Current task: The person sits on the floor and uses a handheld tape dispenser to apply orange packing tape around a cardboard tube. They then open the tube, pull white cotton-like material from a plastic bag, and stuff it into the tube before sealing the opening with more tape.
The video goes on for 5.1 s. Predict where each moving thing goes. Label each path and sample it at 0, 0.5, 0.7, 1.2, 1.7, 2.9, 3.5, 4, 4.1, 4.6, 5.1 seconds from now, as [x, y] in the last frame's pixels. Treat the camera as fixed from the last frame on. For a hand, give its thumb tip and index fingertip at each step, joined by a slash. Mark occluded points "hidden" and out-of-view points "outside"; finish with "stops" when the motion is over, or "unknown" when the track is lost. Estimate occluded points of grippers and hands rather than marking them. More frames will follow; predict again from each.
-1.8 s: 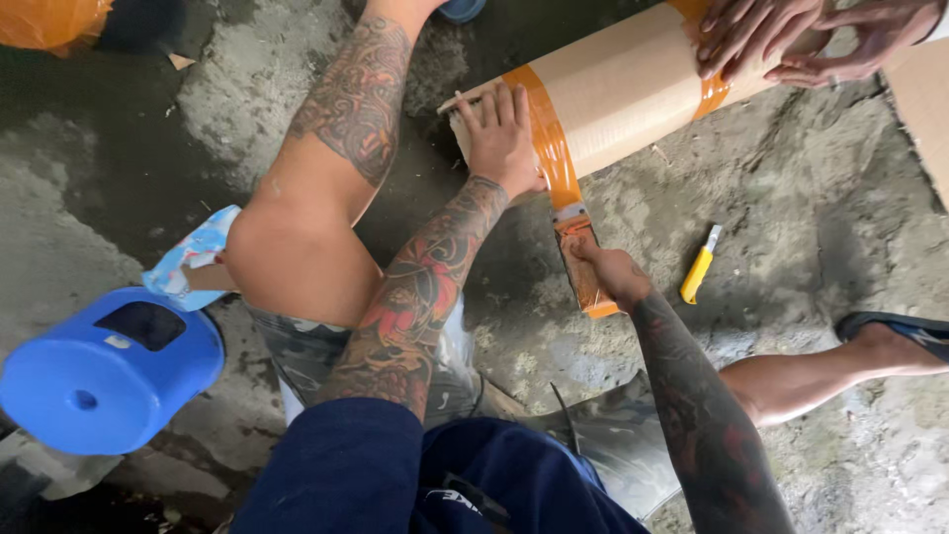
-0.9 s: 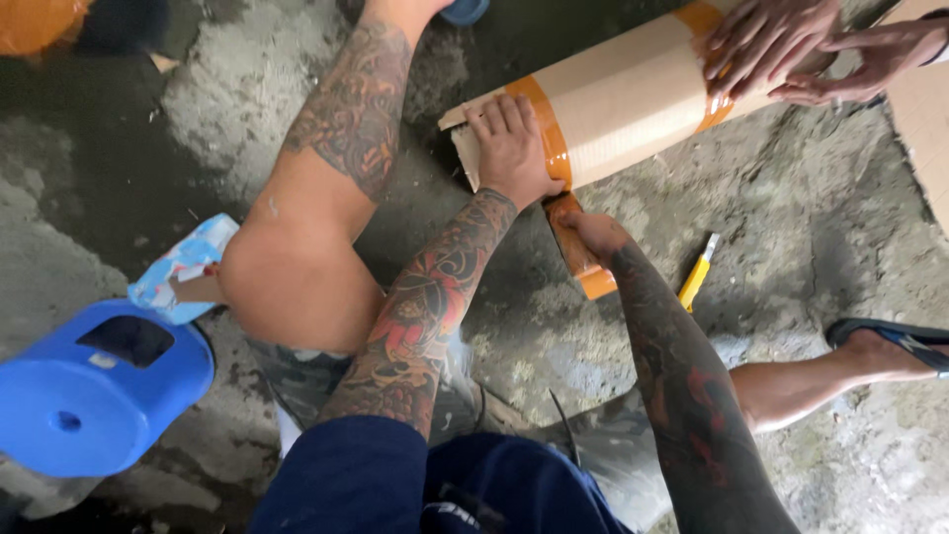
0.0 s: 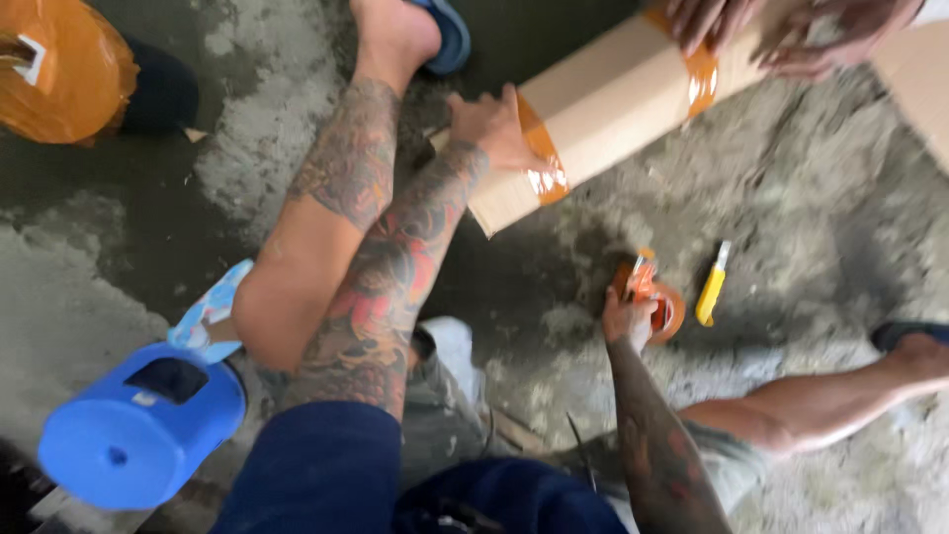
cardboard tube: [615, 98] [620, 113] [649, 114] [627, 374] [558, 474] [631, 508] [602, 486] [610, 529] stops
orange tape dispenser: [649, 300] [657, 322] stops
left hand: [549, 177]/[504, 84] [556, 185]/[507, 123] [607, 179]/[557, 143] [676, 343]/[638, 251] [480, 525]/[512, 403] outside outside outside outside outside outside
right hand: [604, 280]/[650, 294] [610, 221]/[603, 208] [672, 219]/[630, 183] [818, 422]/[694, 351] [654, 533]/[658, 467] outside outside outside/[666, 494] [613, 506]/[608, 445] outside outside

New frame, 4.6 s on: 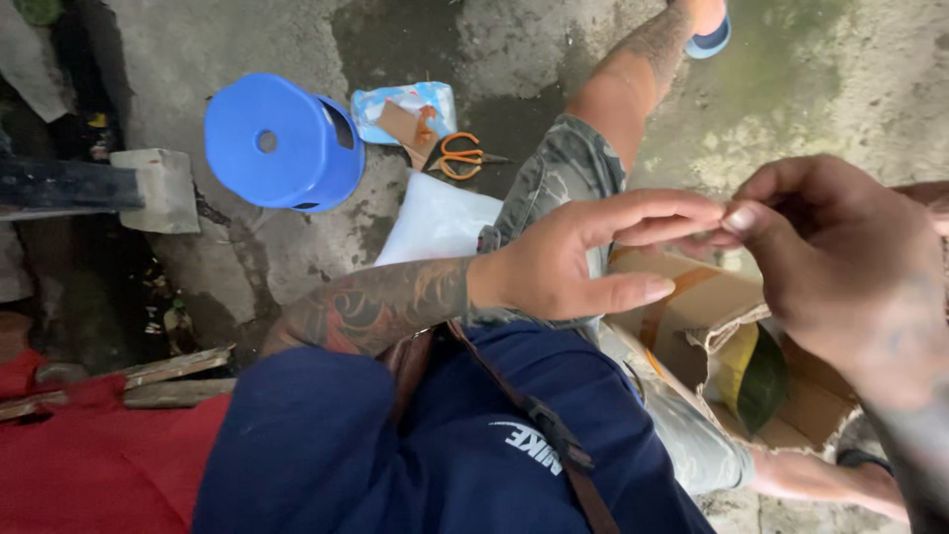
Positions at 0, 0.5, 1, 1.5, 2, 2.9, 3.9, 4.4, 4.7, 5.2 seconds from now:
cardboard tube: [734, 349] [734, 349] [734, 349] [734, 349] [734, 349] [734, 349] [734, 349] [746, 356] [696, 345] [682, 328]
plastic bag of white stuffing: [437, 223] [437, 223] [437, 223] [462, 211] [659, 40] [734, 198] [691, 189] [673, 187] stops
tuft of white stuffing: hidden hidden hidden hidden hidden hidden [805, 301] [827, 360] [850, 424] [743, 348]
left hand: [657, 279]/[698, 200] [630, 239]/[655, 153] [417, 255]/[378, 251] [513, 227]/[511, 208] [539, 50]/[543, 26] [721, 219]/[764, 186] [683, 226]/[752, 184] [750, 361]/[758, 355] [685, 352]/[682, 335] [624, 343]/[621, 335]
right hand: [745, 212]/[749, 203] [721, 217]/[714, 227] [738, 150]/[775, 124] [832, 151]/[888, 67] [896, 269]/outside [725, 238]/[731, 238] [813, 312]/[816, 295] unknown

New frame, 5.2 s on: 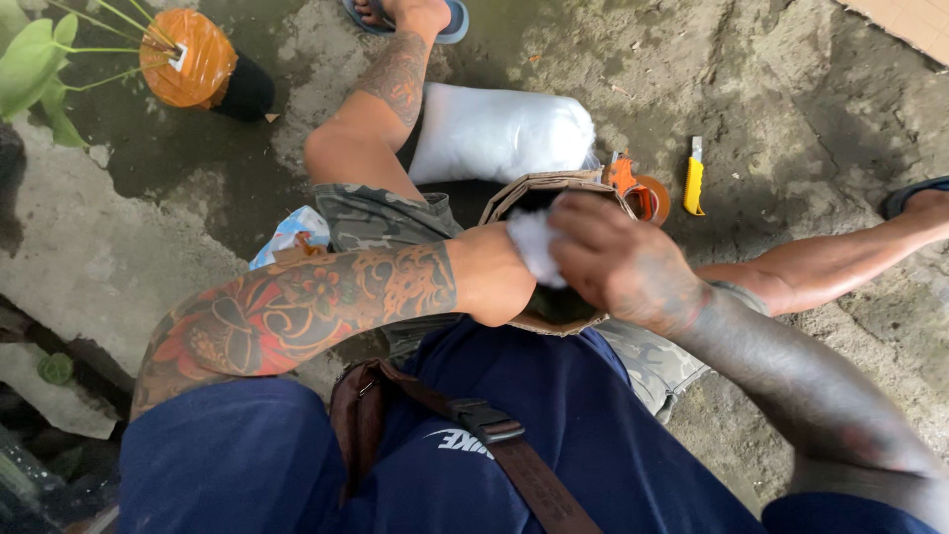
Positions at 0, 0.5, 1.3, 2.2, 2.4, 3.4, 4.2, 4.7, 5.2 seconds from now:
cardboard tube: [552, 249] [567, 250] [570, 256] [570, 256] [570, 256] [585, 247] [568, 259] stops
tuft of white stuffing: [537, 246] [532, 246] [555, 228] stops
tuft of white stuffing: hidden hidden hidden [749, 95] [676, 261] [584, 289] [570, 285] stops
left hand: [503, 302]/[500, 296] [537, 331]/[500, 311] [529, 106]/[545, 27] [532, 172]/[539, 118] [525, 171]/[525, 101] [544, 294]/[533, 280] [502, 288]/[518, 213] [519, 176]/[545, 106] [522, 178]/[530, 106]
right hand: [576, 269]/[569, 249] [582, 293]/[584, 278] [575, 172]/[568, 158] [757, 126]/[758, 110] [723, 298]/[708, 261] [639, 334]/[622, 319] [718, 143]/[701, 119] [571, 134]/[575, 117] [555, 148]/[568, 124]

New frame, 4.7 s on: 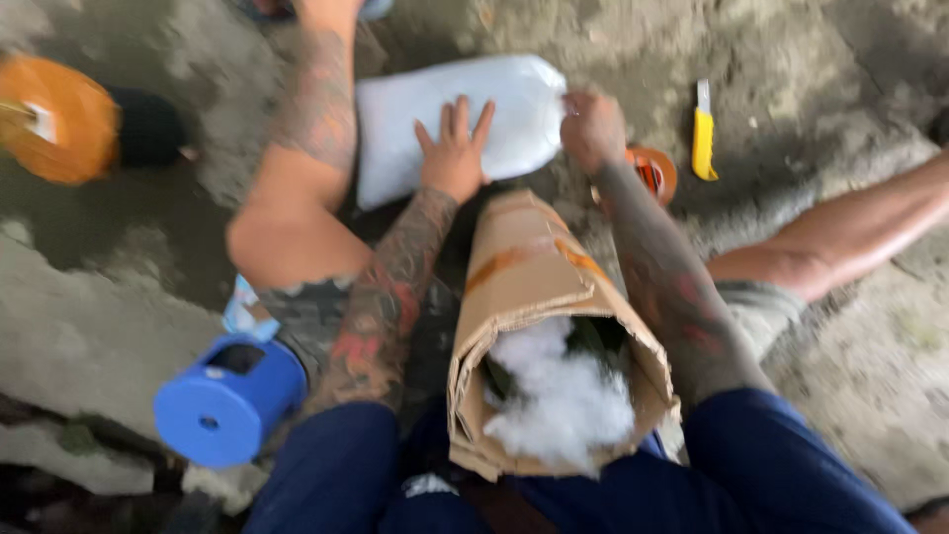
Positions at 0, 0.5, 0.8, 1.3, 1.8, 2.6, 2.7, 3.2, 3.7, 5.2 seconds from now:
plastic bag of white stuffing: [460, 126] [453, 140] [452, 141] [458, 137] [452, 147] [437, 198] [437, 198] [437, 198] [437, 198] [450, 151]
tuft of white stuffing: hidden hidden hidden hidden [667, 95] [745, 325] [639, 348] [596, 355] [547, 364] [547, 364]
left hand: [484, 181]/[497, 96] [488, 183]/[478, 100] [484, 176]/[440, 82] [488, 177]/[461, 78] [481, 185]/[458, 92] [438, 414]/[435, 406] [467, 427]/[462, 417] [538, 359]/[530, 350] [485, 422]/[483, 389] [514, 194]/[496, 93]
right hand: [536, 123]/[537, 99] [520, 141]/[531, 108] [510, 151]/[521, 129] [528, 128]/[529, 129] [678, 104]/[675, 103] [744, 352]/[759, 329] [679, 372]/[695, 354] [633, 503]/[590, 441] [586, 521]/[591, 396] [511, 153]/[519, 138]

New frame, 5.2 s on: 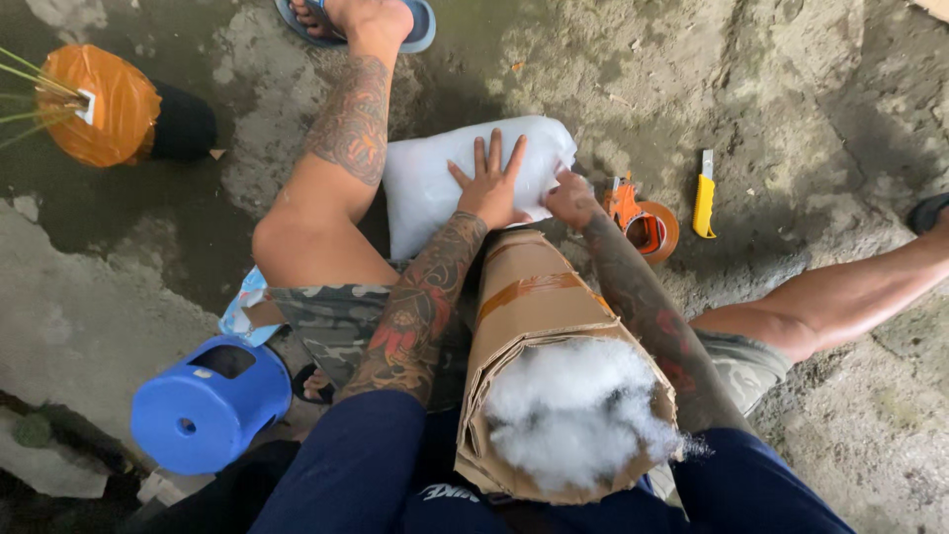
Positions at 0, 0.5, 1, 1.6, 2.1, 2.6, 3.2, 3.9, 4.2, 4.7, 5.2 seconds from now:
cardboard tube: [560, 371] [560, 371] [560, 371] [559, 375] [561, 375] [554, 379] [554, 379] [547, 386] [561, 386] [547, 423] [565, 384]
plastic bag of white stuffing: [474, 181] [477, 187] [477, 202] [477, 202] [477, 202] [475, 171] [475, 184] stops
tuft of white stuffing: hidden hidden [778, 368] [637, 401] [621, 431] hidden hidden hidden hidden hidden hidden
tuft of white stuffing: hidden hidden hidden hidden hidden hidden [594, 180] [545, 356] [543, 378] [548, 389] hidden
left hand: [531, 227]/[527, 134] [528, 219]/[541, 148] [547, 200]/[532, 127] [563, 440]/[628, 361] [556, 497]/[625, 411] [493, 211]/[497, 141] [514, 206]/[512, 143] [516, 363]/[520, 292] [543, 368]/[541, 268] [472, 505]/[511, 427] [513, 447]/[501, 423]
right hand: [531, 189]/[540, 178] [538, 177]/[538, 174] [764, 391]/[764, 369] outside/[714, 477] [740, 384]/[724, 330] [528, 184]/[534, 175] [598, 176]/[591, 175] [581, 402]/[547, 358] outside/[569, 397] outside/[656, 407] [536, 520]/[566, 389]

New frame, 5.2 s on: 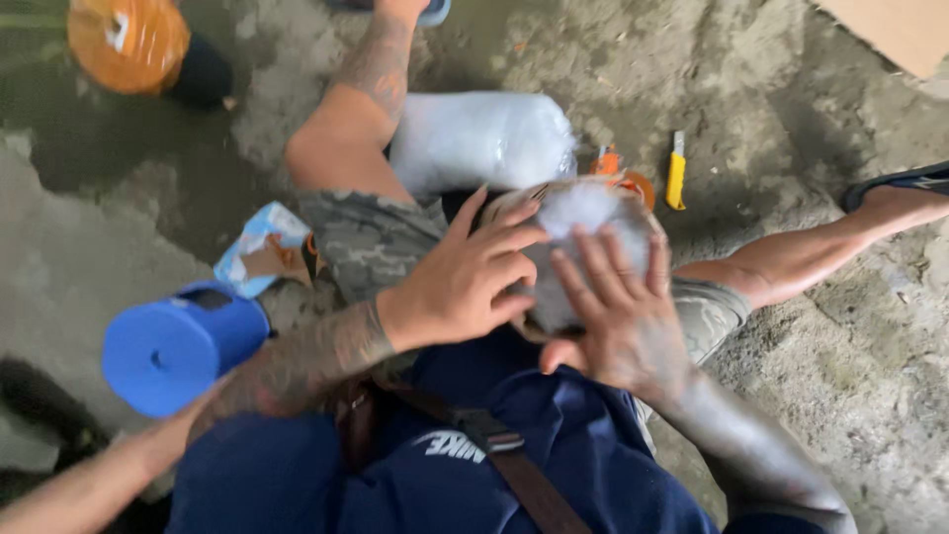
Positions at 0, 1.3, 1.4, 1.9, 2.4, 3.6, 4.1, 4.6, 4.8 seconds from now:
plastic bag of white stuffing: [482, 142] [482, 142] [489, 139] [470, 146] [471, 151] [476, 120] [473, 148] [476, 143] [477, 140]
left hand: [528, 313]/[519, 290] [494, 115]/[494, 43] [495, 160]/[504, 76] [506, 185]/[533, 128] [527, 184]/[545, 128] [486, 318]/[503, 260] [511, 195]/[537, 112] [515, 193]/[538, 116] [514, 187]/[536, 123]
right hand: [546, 373]/[574, 266] [693, 171]/[689, 159] [608, 172]/[602, 163] [534, 147]/[550, 113] [598, 140]/[589, 143] [800, 222]/[801, 188] [544, 163]/[547, 148] [521, 149]/[520, 145] [531, 147]/[531, 163]

